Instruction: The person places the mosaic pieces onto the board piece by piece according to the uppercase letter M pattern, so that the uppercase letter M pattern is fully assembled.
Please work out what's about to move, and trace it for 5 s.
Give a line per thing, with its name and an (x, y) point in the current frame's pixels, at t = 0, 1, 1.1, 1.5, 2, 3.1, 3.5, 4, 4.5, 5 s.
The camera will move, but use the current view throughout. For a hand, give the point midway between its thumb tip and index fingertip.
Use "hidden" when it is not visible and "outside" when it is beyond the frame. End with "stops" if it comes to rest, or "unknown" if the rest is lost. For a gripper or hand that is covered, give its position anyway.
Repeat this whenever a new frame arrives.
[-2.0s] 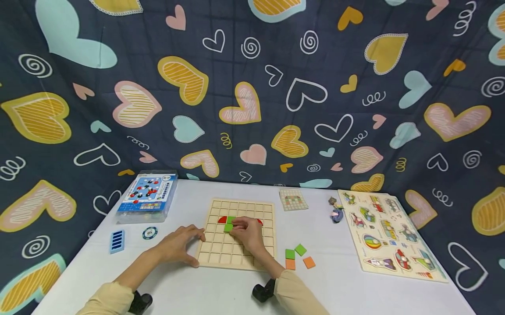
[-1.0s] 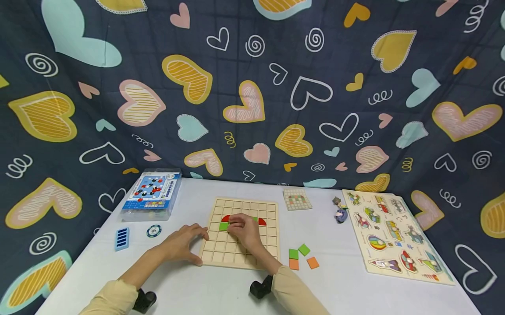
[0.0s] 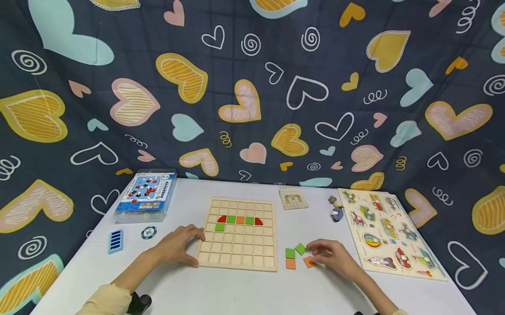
orange square tile: (309, 262) (291, 237) (286, 234) (263, 233) (231, 234) (218, 236) stops
green square tile: (301, 249) (301, 249) (301, 249) (301, 249) (301, 249) (301, 249) (301, 249) (301, 249) (300, 241) (296, 232)
right hand: (305, 253) (291, 237) (286, 235) (263, 232) (230, 234) (228, 233) (274, 231) (298, 246) (300, 242) (296, 232)

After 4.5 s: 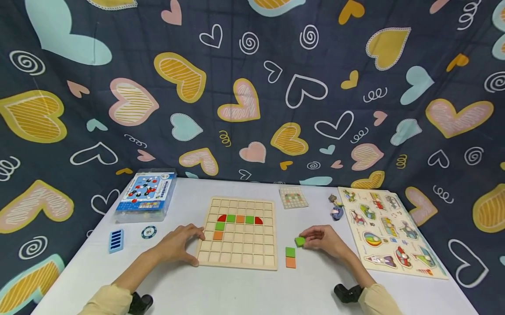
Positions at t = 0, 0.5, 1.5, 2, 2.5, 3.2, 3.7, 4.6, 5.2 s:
green square tile: (300, 241) (296, 231) (258, 224) (245, 226) (241, 227) stops
green square tile: (290, 252) (290, 252) (290, 252) (290, 252) (290, 252) (290, 252) (290, 252) (287, 237) (275, 230)
right hand: (300, 241) (296, 232) (257, 224) (243, 226) (241, 227) (269, 230) (291, 252) (288, 238) (276, 230)

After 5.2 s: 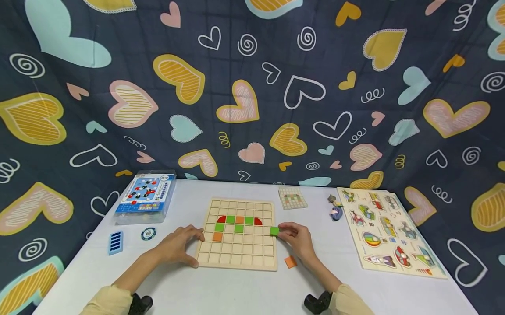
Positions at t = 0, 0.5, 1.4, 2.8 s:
green square tile: (275, 231) (267, 228) (259, 229) (258, 230)
right hand: (276, 231) (268, 228) (260, 227) (289, 253)

